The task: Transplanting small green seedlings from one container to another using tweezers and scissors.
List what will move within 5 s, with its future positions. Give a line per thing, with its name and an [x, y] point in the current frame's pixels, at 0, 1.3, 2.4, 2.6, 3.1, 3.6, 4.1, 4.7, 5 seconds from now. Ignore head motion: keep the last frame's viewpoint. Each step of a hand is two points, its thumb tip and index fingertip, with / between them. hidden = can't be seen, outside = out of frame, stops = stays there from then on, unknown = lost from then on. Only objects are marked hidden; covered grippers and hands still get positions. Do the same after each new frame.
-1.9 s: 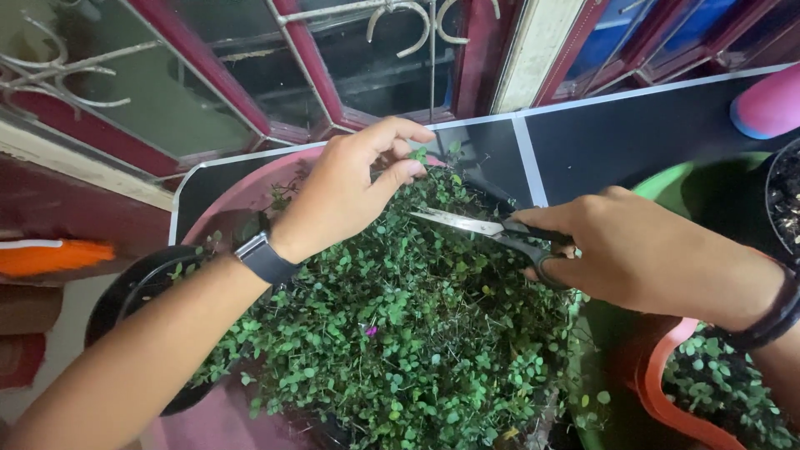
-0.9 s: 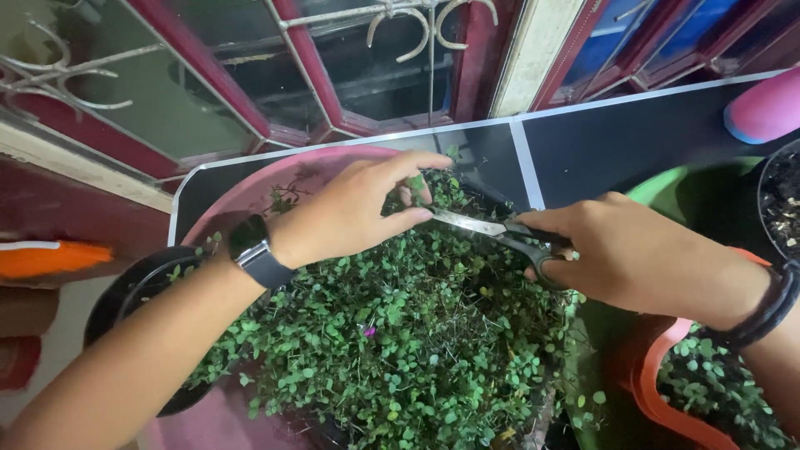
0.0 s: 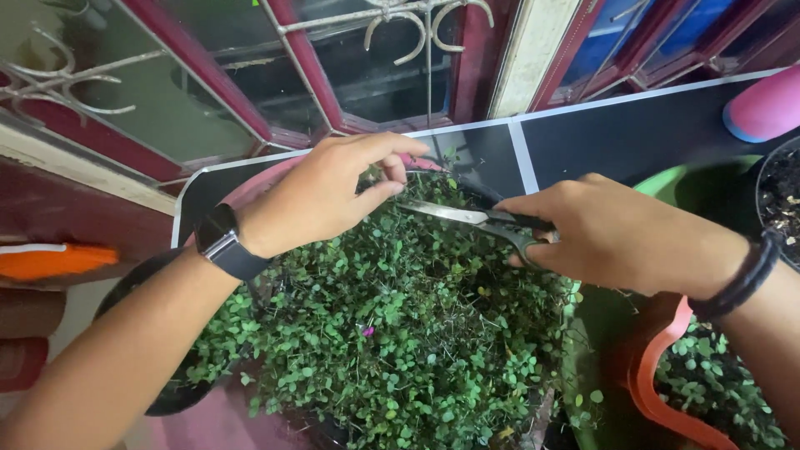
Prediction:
black-handled scissors: [488, 220] hidden outside stops
small green seedling cutting: [402, 183] outside outside outside outside outside outside outside outside
left hand: [399, 186]/[429, 154] outside outside outside outside outside outside outside outside

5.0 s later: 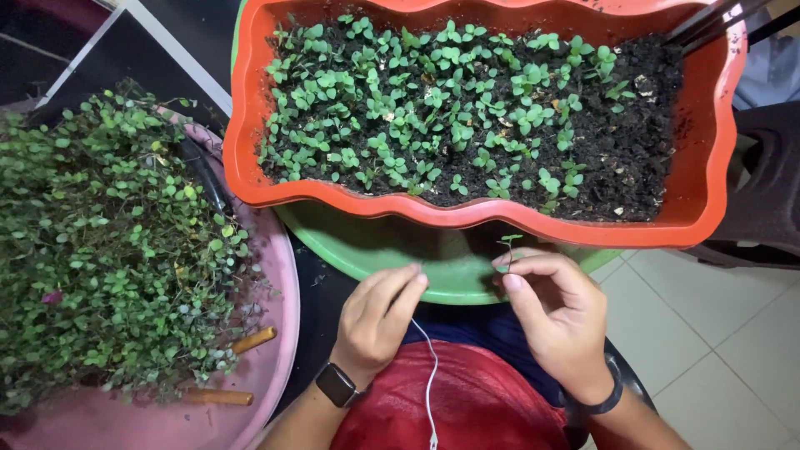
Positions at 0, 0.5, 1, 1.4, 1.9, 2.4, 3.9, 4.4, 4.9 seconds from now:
long metal tweezers: [702, 22] [702, 22] [702, 22] [702, 22] [702, 22] [702, 22] [702, 147] outside outside
small green seedling cutting: [509, 252] [509, 252] [481, 286] [498, 312] [547, 328] [534, 209] [555, 127] [661, 115] [679, 147]
left hand: [420, 289]/[424, 275] [438, 322]/[414, 288] [435, 307]/[441, 293] [505, 327]/[507, 315] [551, 323]/[553, 312] [550, 214]/[544, 214] [575, 140]/[568, 140] [661, 135]/[652, 138] [674, 167]/[670, 166]
right hand: [509, 278]/[507, 275] [508, 274]/[508, 272] [497, 299]/[491, 299] [519, 329]/[506, 326] [550, 313]/[540, 313] outside [749, 141]/[770, 98] outside outside

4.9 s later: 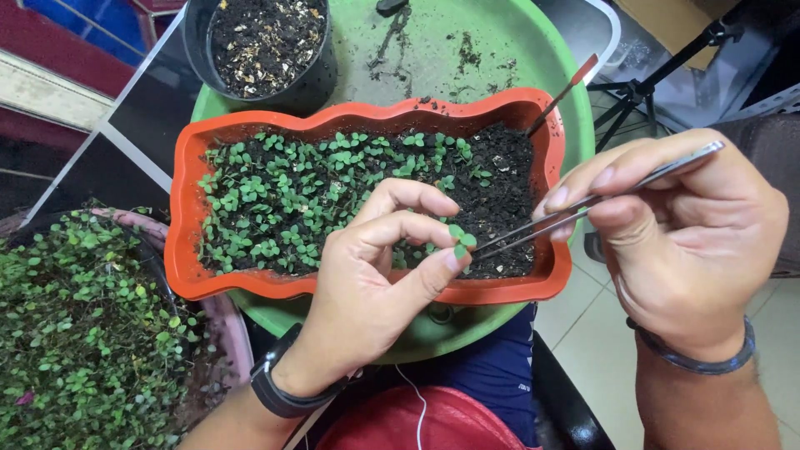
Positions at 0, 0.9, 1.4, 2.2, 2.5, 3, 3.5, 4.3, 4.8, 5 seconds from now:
long metal tweezers: [598, 201] [633, 210] [596, 207] [580, 210] [585, 210] [594, 216] [595, 201] [563, 197] [547, 191] [529, 194]
small green seedling cutting: [461, 241] [521, 239] [510, 260] [501, 264] [500, 232] [514, 237] [512, 216] [493, 198] [480, 190] [474, 193]
left hand: [462, 256]/[456, 256] [461, 269]/[458, 274] [453, 272]/[455, 272] [450, 269]/[452, 274] [451, 268]/[448, 277] [454, 259]/[452, 266] [439, 253]/[430, 222] [377, 250]/[374, 237] stops
right hand: [614, 207]/[615, 186] [679, 206]/[679, 189] [644, 194]/[638, 181] [625, 193]/[618, 183] [629, 203]/[627, 191] [631, 207]/[634, 200] [619, 189]/[626, 185] [558, 175]/[564, 174] [531, 169]/[533, 171] [515, 172]/[515, 175]

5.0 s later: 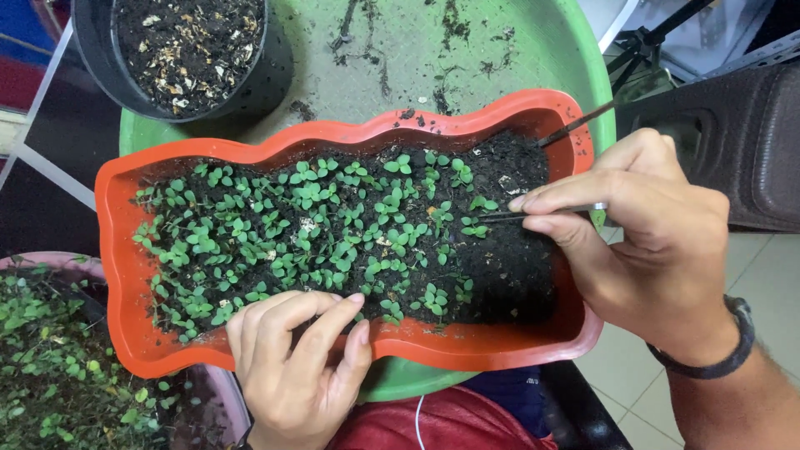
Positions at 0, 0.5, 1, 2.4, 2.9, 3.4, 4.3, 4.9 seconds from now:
long metal tweezers: [540, 214] [518, 212] [595, 220] hidden hidden [594, 314] [564, 331] [572, 290]
small green seedling cutting: hidden hidden hidden [321, 392] [321, 392] outside [373, 365] [451, 305]
left hand: [362, 319]/[357, 299] [364, 318]/[359, 300] [361, 317]/[358, 299] [305, 422]/[307, 408] [310, 417]/[326, 413] outside/[227, 442] [343, 448]/[385, 412] [422, 381]/[407, 357]
right hand: [528, 211]/[528, 212] [504, 211]/[507, 206] [600, 220]/[595, 206] unknown

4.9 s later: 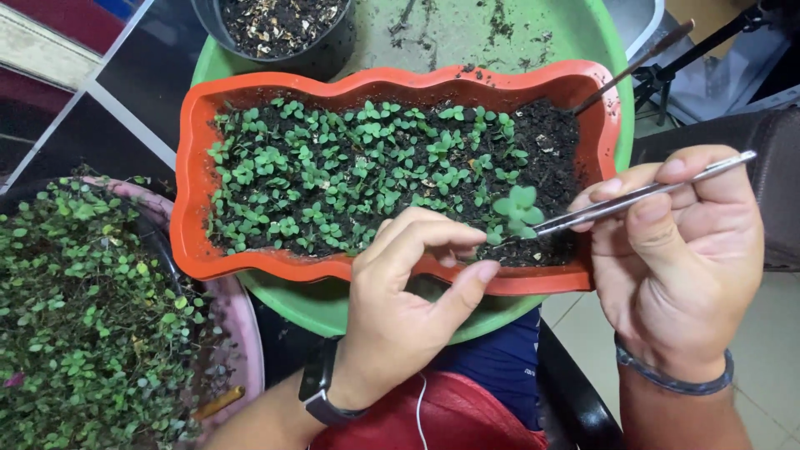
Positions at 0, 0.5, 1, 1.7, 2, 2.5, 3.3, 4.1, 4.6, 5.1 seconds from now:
long metal tweezers: [619, 204] [626, 210] [630, 213] [629, 188] [613, 177] [605, 171] [717, 198] [710, 172] [702, 177] [694, 178]
small green seedling cutting: [515, 212] [540, 218] [566, 238] [532, 200] [519, 194] [533, 196] hidden [557, 172] [551, 178] [551, 190]
left hand: [491, 262]/[481, 241] [489, 254]/[486, 258] [485, 258]/[486, 264] [384, 215]/[376, 207] [386, 214]/[382, 208] [388, 215]/[384, 210] [552, 197]/[531, 220] [572, 176]/[568, 179] [559, 178]/[556, 179] [564, 197]/[586, 129]
right hand: [649, 201]/[667, 178] [648, 213]/[672, 185] [646, 220]/[673, 195] [615, 192]/[644, 179] [593, 180]/[610, 169] [593, 171]/[605, 166] [713, 203]/[749, 195] [714, 176]/[744, 159] [685, 182]/[719, 167] [680, 180]/[713, 172]

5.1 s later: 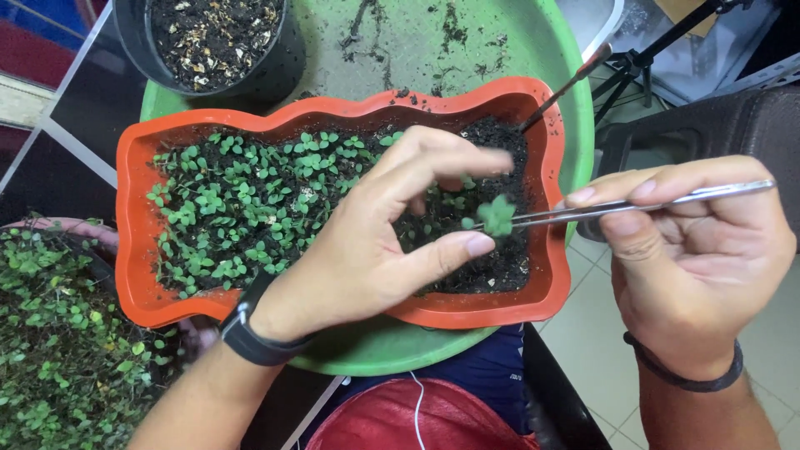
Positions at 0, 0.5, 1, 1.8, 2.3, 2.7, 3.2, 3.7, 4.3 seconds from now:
long metal tweezers: [631, 206] [630, 212] [589, 225] [544, 205] [524, 206] [520, 216] [538, 211] [579, 200] [592, 222]
small green seedling cutting: [494, 217] [535, 217] [486, 233] [459, 215] [461, 215] [464, 218] [462, 209] [465, 219] [465, 219]
left hand: [484, 243]/[505, 167] [464, 247]/[461, 234] [403, 254]/[391, 225] [277, 245]/[275, 234] [275, 246]/[278, 237] [276, 247]/[279, 237] [411, 279]/[411, 229] [452, 279]/[454, 223] [383, 270]/[379, 205]
right hand: [616, 210]/[652, 199] [646, 216]/[678, 201] [578, 231]/[607, 220] [535, 206]/[542, 202] [515, 205]/[514, 202] [511, 215]/[508, 214] [546, 210]/[543, 205] [610, 201]/[618, 203] [618, 227]/[635, 215]

